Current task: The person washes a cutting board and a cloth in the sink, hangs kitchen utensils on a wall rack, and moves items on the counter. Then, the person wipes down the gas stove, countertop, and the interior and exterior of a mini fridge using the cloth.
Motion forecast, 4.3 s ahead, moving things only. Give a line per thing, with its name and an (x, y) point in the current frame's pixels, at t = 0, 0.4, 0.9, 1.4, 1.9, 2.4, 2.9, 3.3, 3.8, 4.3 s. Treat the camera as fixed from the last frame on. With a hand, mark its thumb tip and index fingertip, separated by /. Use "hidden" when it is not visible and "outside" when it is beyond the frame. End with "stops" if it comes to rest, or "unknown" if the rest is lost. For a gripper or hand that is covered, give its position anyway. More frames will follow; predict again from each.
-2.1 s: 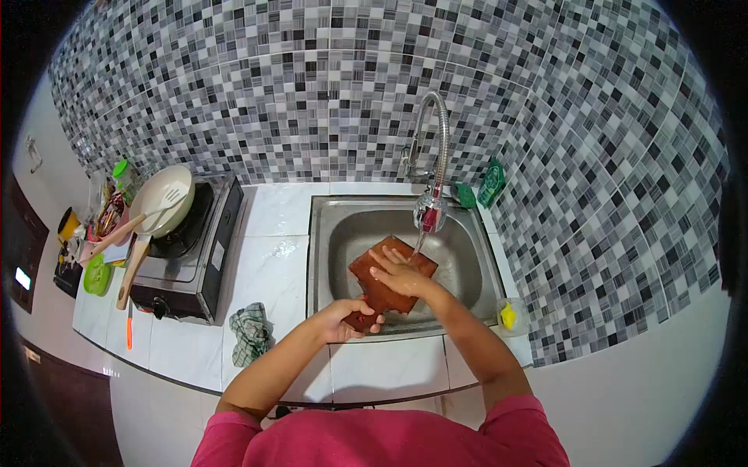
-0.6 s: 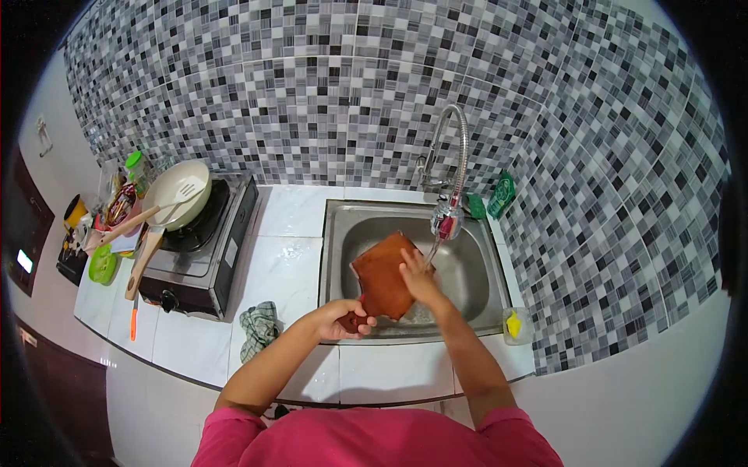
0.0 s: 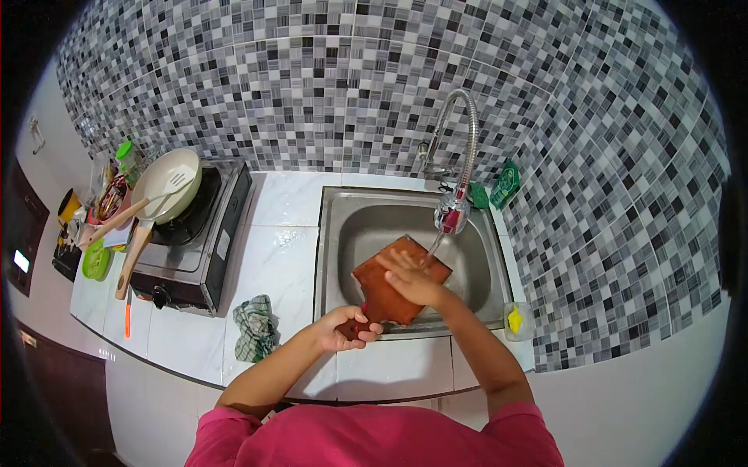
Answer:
wooden cutting board: (397, 283) (394, 295) (404, 288) (392, 281) (353, 248) (311, 143) (290, 143) stops
green checkered cloth: (255, 327) (255, 327) (255, 327) (255, 327) (255, 327) (255, 327) (259, 329) (267, 329) (268, 325) (258, 298)
left hand: (362, 318)/(383, 318) (358, 330)/(380, 331) (369, 321)/(390, 319) (370, 319)/(381, 312) (304, 280)/(316, 270) (241, 169)/(230, 147) (253, 340)/(248, 310) (261, 348)/(256, 310) (255, 337)/(258, 310) (249, 308)/(248, 283)
right hand: (384, 278)/(381, 258) (396, 257)/(404, 242) (395, 263)/(394, 258) (401, 268)/(402, 267) (372, 245)/(380, 218) (340, 140)/(344, 145) (312, 133)/(315, 138) (312, 134)/(328, 132) (345, 194)/(343, 196) (415, 253)/(413, 259)

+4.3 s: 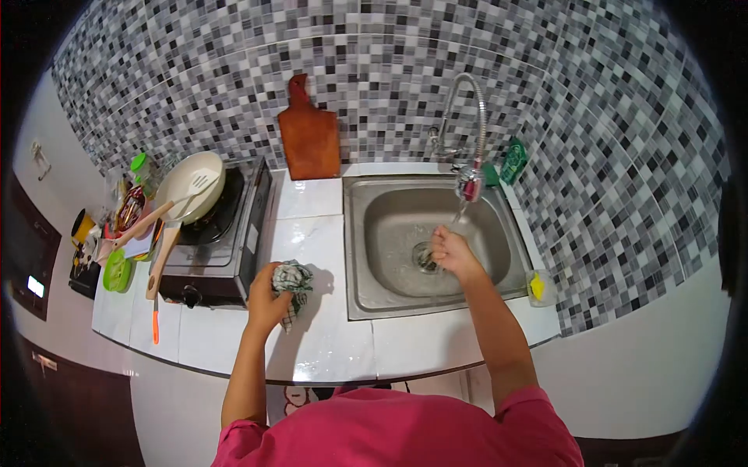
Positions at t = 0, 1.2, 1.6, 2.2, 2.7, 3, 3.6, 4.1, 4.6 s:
green checkered cloth: (292, 285) (450, 247) (457, 247) (435, 255) (438, 241) (433, 253) (413, 254) (402, 257) (406, 252)
left hand: (286, 293)/(283, 269) (433, 237)/(429, 235) (445, 255)/(447, 238) (439, 237)/(442, 232) (425, 228)/(442, 254) (430, 235)/(442, 240) (410, 230)/(424, 236) (405, 231)/(418, 238) (421, 259)/(413, 266)
right hand: (438, 229)/(436, 235) (469, 245)/(467, 237) (477, 233)/(476, 221) (452, 254)/(450, 230) (450, 243)/(447, 228) (444, 259)/(435, 247) (452, 140)/(449, 141) (409, 229)/(402, 221) (394, 216)/(393, 228)

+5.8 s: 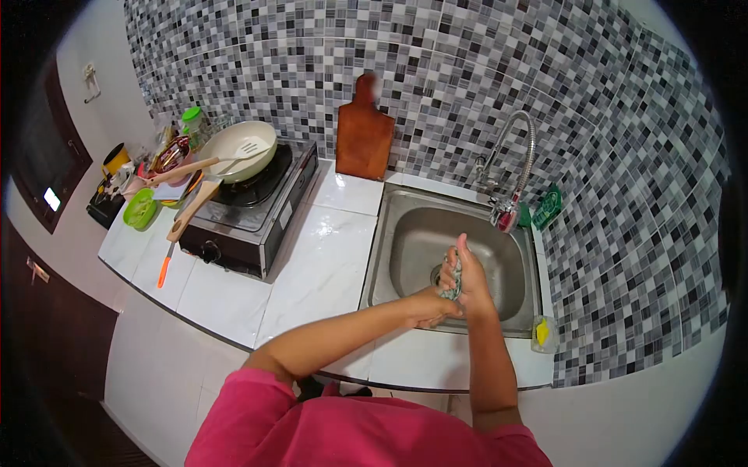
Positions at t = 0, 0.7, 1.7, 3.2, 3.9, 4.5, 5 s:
green checkered cloth: (452, 284) (423, 280) (332, 185) (374, 327) (269, 280) stops
slotted spatula with wooden handle: (205, 163) (205, 163) (205, 163) (205, 163) (200, 167) (134, 145) (115, 100)
left hand: (459, 310)/(452, 309) (430, 301)/(418, 284) (226, 307)/(231, 307) (195, 300)/(201, 300) (161, 172)/(175, 169) (77, 159)/(91, 154) (75, 118)/(84, 117)
right hand: (460, 236)/(452, 260) (427, 244)/(425, 253) (339, 195)/(345, 185) (375, 342)/(391, 326) (258, 216)/(269, 202) (136, 149)/(129, 134) (93, 112)/(103, 108)

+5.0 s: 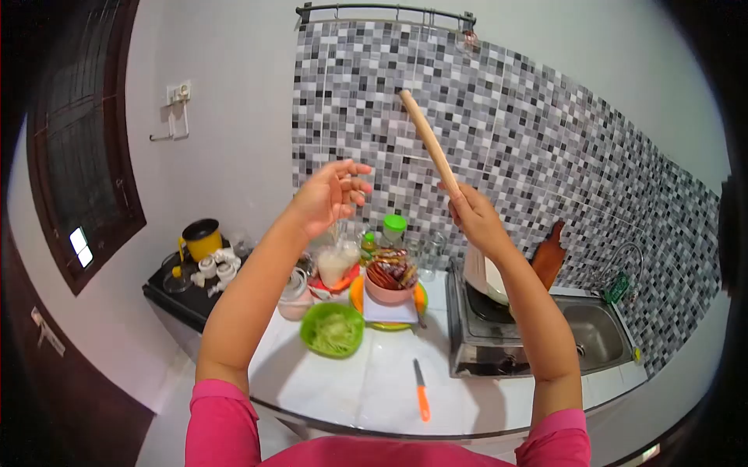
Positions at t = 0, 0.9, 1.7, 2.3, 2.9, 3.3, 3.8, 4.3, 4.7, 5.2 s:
slotted spatula with wooden handle: (451, 187) (456, 45) (459, 28) (432, 55) (391, 63) (393, 72) stops
pale green frying pan with wooden handle: (489, 274) (489, 274) (489, 274) (489, 274) (489, 274) (489, 274) (506, 287) (431, 208) (320, 158) (330, 112)
left hand: (346, 160)/(367, 172) (386, 33)/(388, 34) (409, 35)/(401, 22) (398, 44)/(391, 36) (385, 69)/(390, 68) (405, 192)/(419, 173) (443, 266)/(458, 250) (394, 225)/(393, 201) (284, 156)/(272, 140) (288, 89)/(292, 93)
right hand: (452, 190)/(440, 188) (435, 37)/(439, 36) (435, 24)/(437, 21) (418, 48)/(417, 40) (384, 81)/(391, 68) (484, 235)/(495, 219) (512, 332)/(527, 329) (484, 237)/(494, 228) (423, 55)/(416, 63) (330, 84)/(345, 89)

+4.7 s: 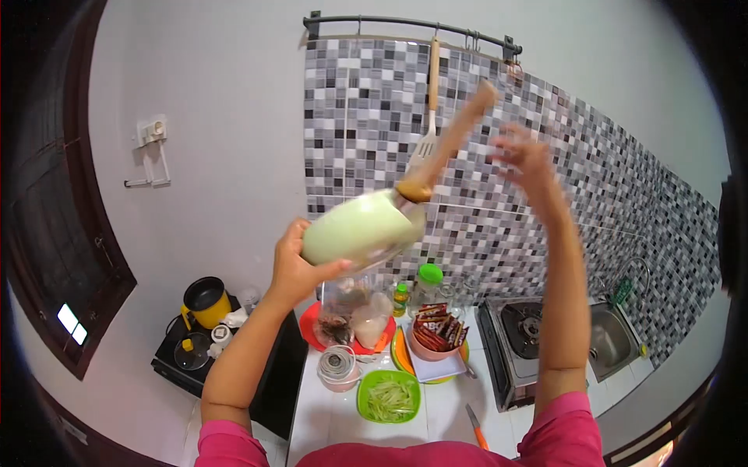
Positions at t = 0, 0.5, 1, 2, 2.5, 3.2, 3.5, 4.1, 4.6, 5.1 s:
pale green frying pan with wooden handle: (363, 230) (351, 156) (355, 138) (355, 138) (356, 137) (352, 145) stops
orange-handled knife: (477, 428) (477, 428) (477, 428) (477, 428) (477, 428) (477, 428) (477, 428) (440, 434) (444, 429) (442, 397)
left hand: (349, 263)/(323, 237) (314, 140)/(313, 141) (319, 121)/(326, 126) (323, 128)/(312, 129) (325, 134)/(309, 132) (343, 287)/(335, 238) (359, 374)/(367, 334) (367, 429)/(368, 419) (371, 425)/(367, 419) (386, 343)/(386, 344)
right hand: (533, 136)/(503, 129) (377, 137)/(386, 138) (374, 115)/(385, 122) (368, 131)/(396, 120) (365, 140)/(403, 120) (427, 270)/(442, 233) (495, 353)/(506, 335) (452, 444)/(456, 443) (451, 442)/(452, 442) (445, 414)/(448, 403)

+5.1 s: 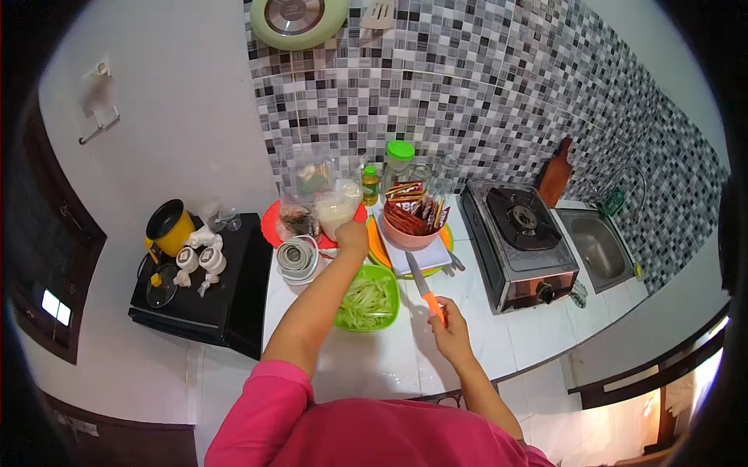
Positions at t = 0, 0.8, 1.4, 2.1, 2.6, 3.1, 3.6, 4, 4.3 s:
orange-handled knife: (425, 292) (399, 295) (406, 292) (409, 288) (413, 286) (409, 287) (405, 274) (381, 293) (380, 297)
orange knife sheath: hidden (353, 242) (357, 249) (361, 255) (357, 247) (383, 266) (390, 261) (365, 275) (361, 276)
left hand: (357, 233)/(357, 235) (356, 254)/(353, 257) (361, 258)/(359, 262) (358, 253)/(359, 262) (368, 256)/(370, 259) (395, 275)/(396, 279) (339, 299)/(327, 290) (333, 309)/(329, 301) (310, 294)/(294, 289)
right hand: (431, 314)/(433, 300) (410, 313)/(408, 302) (420, 309)/(420, 297) (422, 306)/(424, 295) (428, 304)/(429, 292) (416, 299)/(418, 287) (411, 282)/(410, 273) (383, 302)/(384, 290) (392, 295)/(398, 288)

